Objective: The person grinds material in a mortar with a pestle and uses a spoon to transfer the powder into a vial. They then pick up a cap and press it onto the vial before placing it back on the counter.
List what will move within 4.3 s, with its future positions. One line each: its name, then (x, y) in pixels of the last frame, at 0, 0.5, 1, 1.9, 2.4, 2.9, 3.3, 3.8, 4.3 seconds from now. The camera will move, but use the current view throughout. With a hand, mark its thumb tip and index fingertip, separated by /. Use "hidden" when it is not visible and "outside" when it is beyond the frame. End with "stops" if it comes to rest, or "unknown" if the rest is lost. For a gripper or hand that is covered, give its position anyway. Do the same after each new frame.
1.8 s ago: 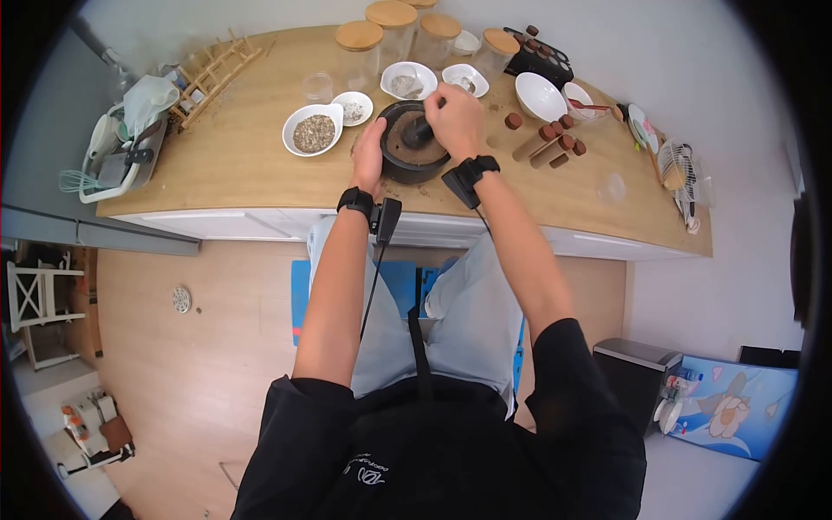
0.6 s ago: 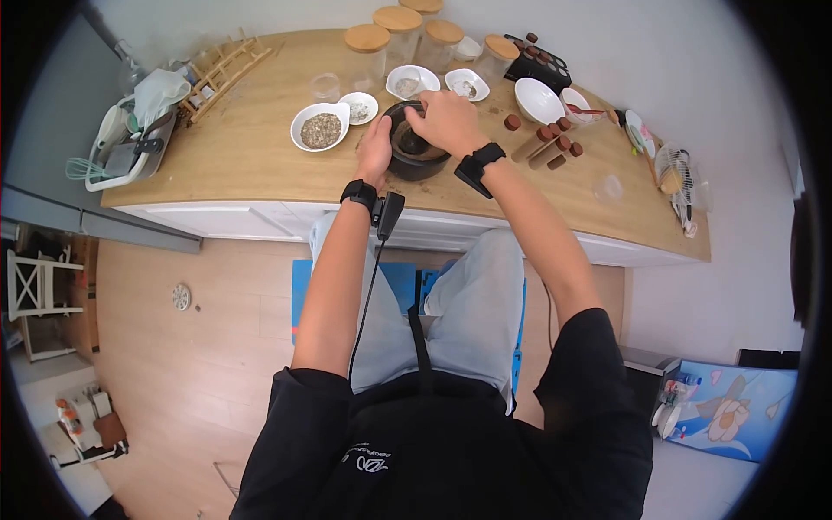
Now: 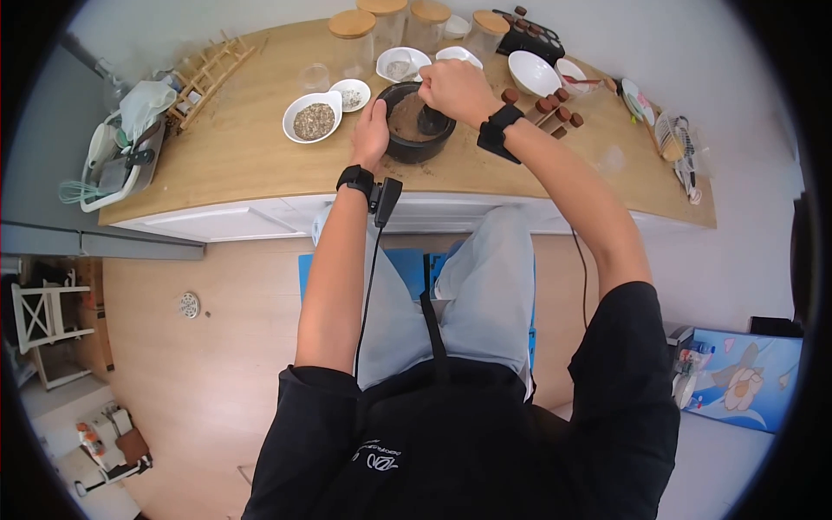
dark stone pestle: (432, 117) (421, 114) (415, 123) (416, 121) stops
right hand: (425, 86)/(429, 86) (432, 88)/(435, 89) (403, 93)/(402, 89) (418, 93)/(425, 95) (424, 84)/(425, 88) (420, 85)/(426, 91) (422, 84)/(425, 90) (421, 87)/(427, 94) (400, 81)/(404, 73)

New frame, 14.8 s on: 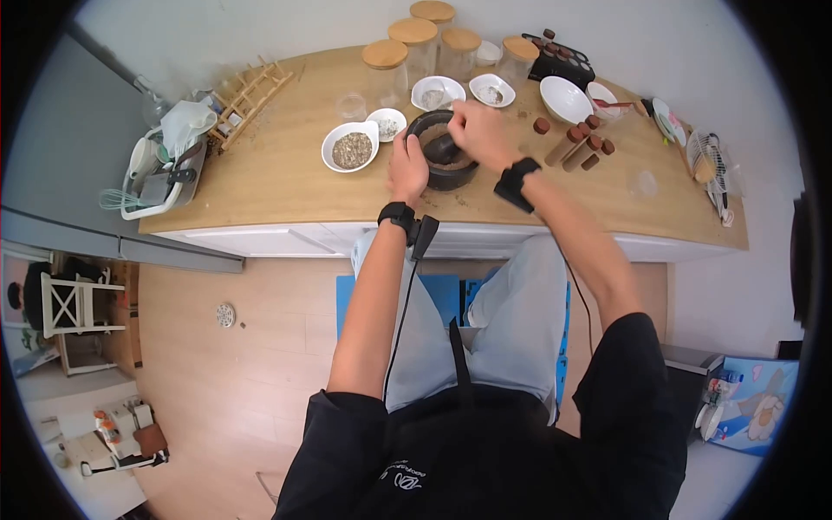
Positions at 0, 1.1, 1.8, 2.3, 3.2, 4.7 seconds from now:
dark stone pestle: (446, 147) (444, 145) (455, 130) (457, 139) (451, 132) (449, 147)

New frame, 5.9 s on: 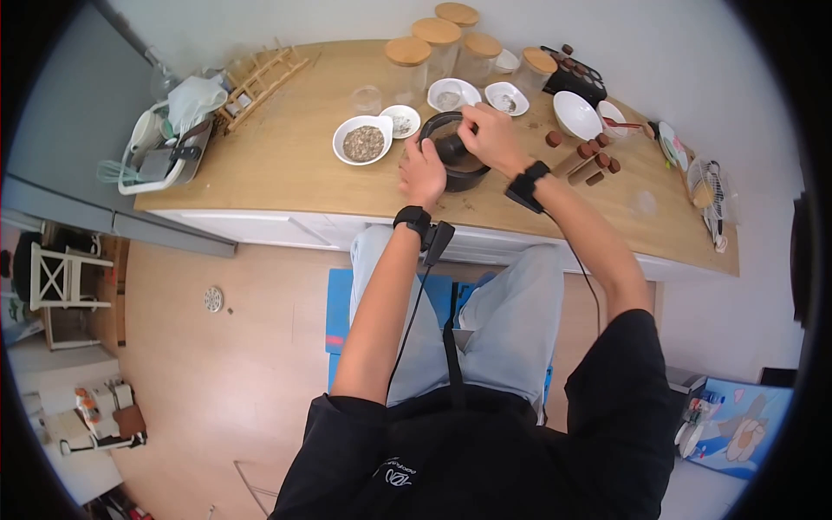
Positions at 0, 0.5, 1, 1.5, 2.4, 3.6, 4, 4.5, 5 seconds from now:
dark stone pestle: (454, 146) (470, 140) (456, 149) (473, 139) (478, 142) (478, 147) (460, 137) (473, 145) (460, 154)

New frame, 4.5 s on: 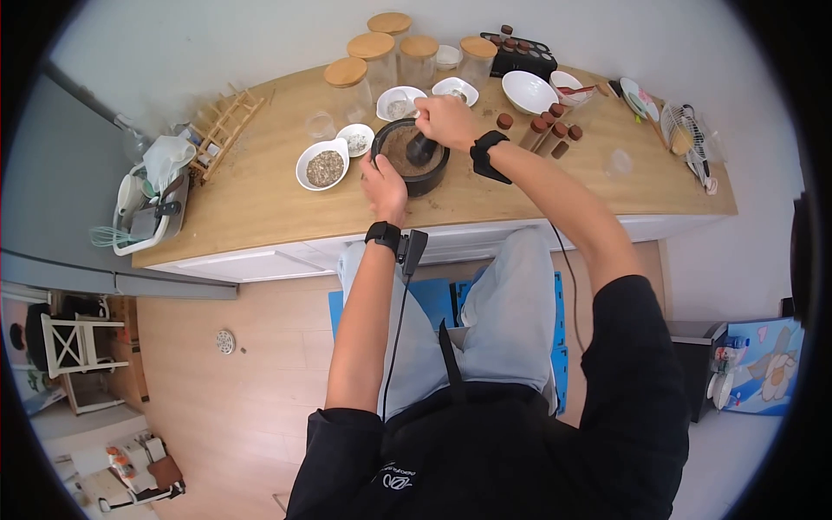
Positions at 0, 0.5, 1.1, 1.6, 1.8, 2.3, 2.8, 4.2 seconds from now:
dark stone pestle: (421, 147) (410, 159) (411, 159) (401, 150) (420, 141) (410, 160) (402, 146) (398, 151)
right hand: (421, 117)/(423, 118) (410, 131)/(414, 130) (414, 133)/(418, 132) (410, 122)/(415, 123) (418, 119)/(424, 118) (409, 130)/(413, 129) (403, 115)/(407, 114) (403, 128)/(406, 127)

